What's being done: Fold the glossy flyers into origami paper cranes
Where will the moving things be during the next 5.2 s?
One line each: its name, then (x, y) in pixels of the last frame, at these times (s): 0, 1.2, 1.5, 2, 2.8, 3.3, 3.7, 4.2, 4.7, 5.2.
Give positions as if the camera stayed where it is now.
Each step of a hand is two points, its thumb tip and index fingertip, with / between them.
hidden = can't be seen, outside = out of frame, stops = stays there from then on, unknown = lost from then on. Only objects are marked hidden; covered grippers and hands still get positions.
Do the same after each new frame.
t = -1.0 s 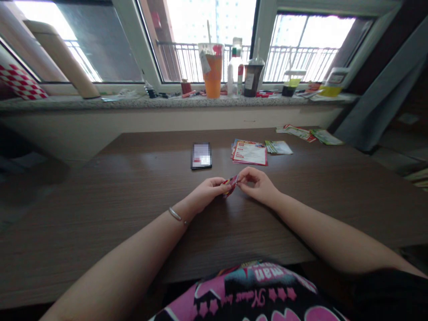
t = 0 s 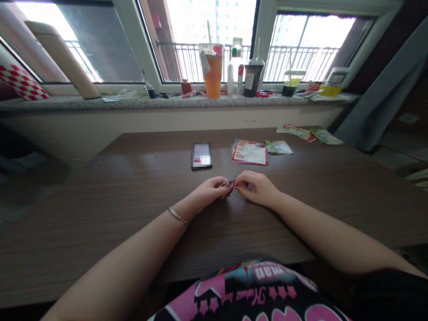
glossy red and white origami crane: (229, 187) (230, 185) (230, 186) (229, 183) (227, 183) (226, 183) (224, 180) (224, 180) (227, 182) (228, 179)
left hand: (235, 189)/(230, 191) (238, 186)/(234, 189) (239, 185)/(233, 189) (237, 183)/(232, 187) (234, 184)/(230, 188) (233, 184)/(229, 189) (231, 182)/(230, 185) (232, 182)/(229, 187) (232, 180)/(231, 184) (234, 182)/(230, 175)
right hand: (238, 188)/(235, 188) (238, 187)/(238, 189) (238, 187)/(238, 188) (237, 185)/(236, 188) (234, 187)/(235, 189) (233, 189)/(235, 191) (230, 185)/(233, 187) stops

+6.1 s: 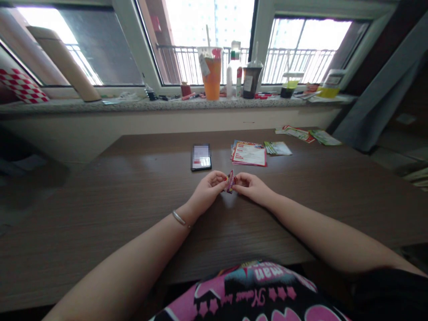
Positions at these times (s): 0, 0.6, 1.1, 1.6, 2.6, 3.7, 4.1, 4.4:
glossy red and white origami crane: (231, 182) (231, 185) (231, 184) (231, 179) (229, 176) (226, 172) (227, 174) (228, 176)
left hand: (231, 183)/(227, 180) (232, 183)/(228, 180) (229, 183)/(227, 183) (230, 187)/(230, 182) (227, 181)/(225, 184) (214, 174)/(212, 177) (215, 174)/(214, 176) (218, 176)/(217, 177)
right hand: (230, 188)/(232, 186) (236, 177)/(236, 180) (234, 179)/(237, 181) (232, 180)/(235, 182) (234, 178)/(237, 180) (242, 171)/(244, 173) (243, 170)/(246, 173) (236, 175)/(240, 176)

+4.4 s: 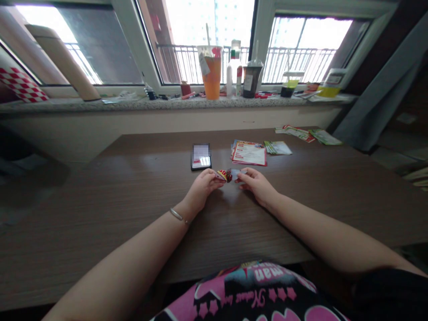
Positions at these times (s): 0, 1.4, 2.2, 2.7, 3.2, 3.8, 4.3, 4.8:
left hand: (218, 175)/(217, 176) (230, 182)/(228, 185) (226, 179)/(230, 178) (225, 177)/(228, 176) (225, 177)/(228, 175) (227, 180)/(229, 182) (225, 176)/(227, 178) (225, 175)/(226, 177)
right hand: (236, 174)/(240, 175) (231, 181)/(234, 185) (235, 180)/(232, 177) (233, 176)/(232, 175) (233, 176)/(232, 174) (233, 180)/(229, 182) (234, 173)/(231, 174) (235, 175)/(233, 176)

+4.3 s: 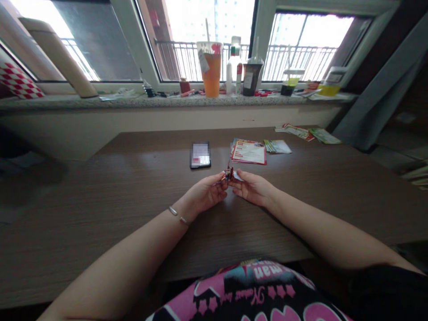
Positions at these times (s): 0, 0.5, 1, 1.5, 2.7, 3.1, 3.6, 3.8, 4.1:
glossy red and white origami crane: (229, 176) (229, 175) (229, 174) (231, 171) (231, 170) (230, 180) (234, 162) (228, 151) (222, 142)
left hand: (224, 174)/(227, 176) (224, 173)/(225, 175) (223, 173)/(227, 173) (223, 170)/(224, 174) (215, 166)/(212, 177) (216, 169)/(211, 179) (209, 167)/(212, 173) (211, 165)/(213, 169) (210, 163)/(213, 166)
right hand: (233, 171)/(230, 172) (235, 173)/(233, 174) (236, 171)/(232, 171) (241, 167)/(235, 170) (238, 167)/(235, 170) (234, 178)/(232, 172) (239, 161)/(242, 163) (235, 151)/(237, 153) (228, 140)/(228, 142)

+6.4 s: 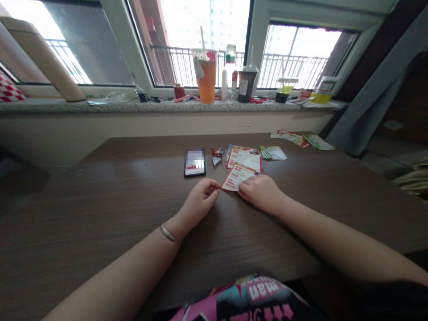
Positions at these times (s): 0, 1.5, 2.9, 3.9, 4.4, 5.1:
glossy red-bordered square flyer: (239, 178) (231, 195) (229, 190) (227, 191) stops
left hand: (221, 193)/(222, 189) (215, 210)/(218, 205) (214, 195)/(209, 201) (213, 196)/(211, 194) (219, 200)/(230, 195) (221, 204)/(230, 196)
right hand: (239, 191)/(244, 192) (248, 207)/(241, 201) (243, 191)/(246, 189) (241, 191)/(239, 191) (240, 192)/(236, 189) (237, 199)/(229, 199)

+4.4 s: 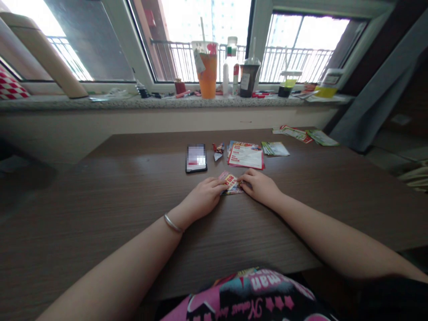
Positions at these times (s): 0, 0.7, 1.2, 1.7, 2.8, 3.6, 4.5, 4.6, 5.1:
left hand: (220, 192)/(232, 188) (223, 196)/(232, 189) (223, 196)/(229, 189) (223, 195)/(230, 191) (222, 202)/(230, 192) (216, 194)/(218, 192) (195, 189)/(192, 194) (199, 185)/(198, 188) (221, 200)/(229, 193)
right hand: (241, 184)/(238, 182) (238, 192)/(231, 191) (240, 190)/(237, 184) (242, 187)/(238, 186) (241, 191)/(233, 193) (243, 188)/(238, 188) (245, 188)/(240, 188) (244, 188)/(239, 188) (242, 191)/(234, 189)

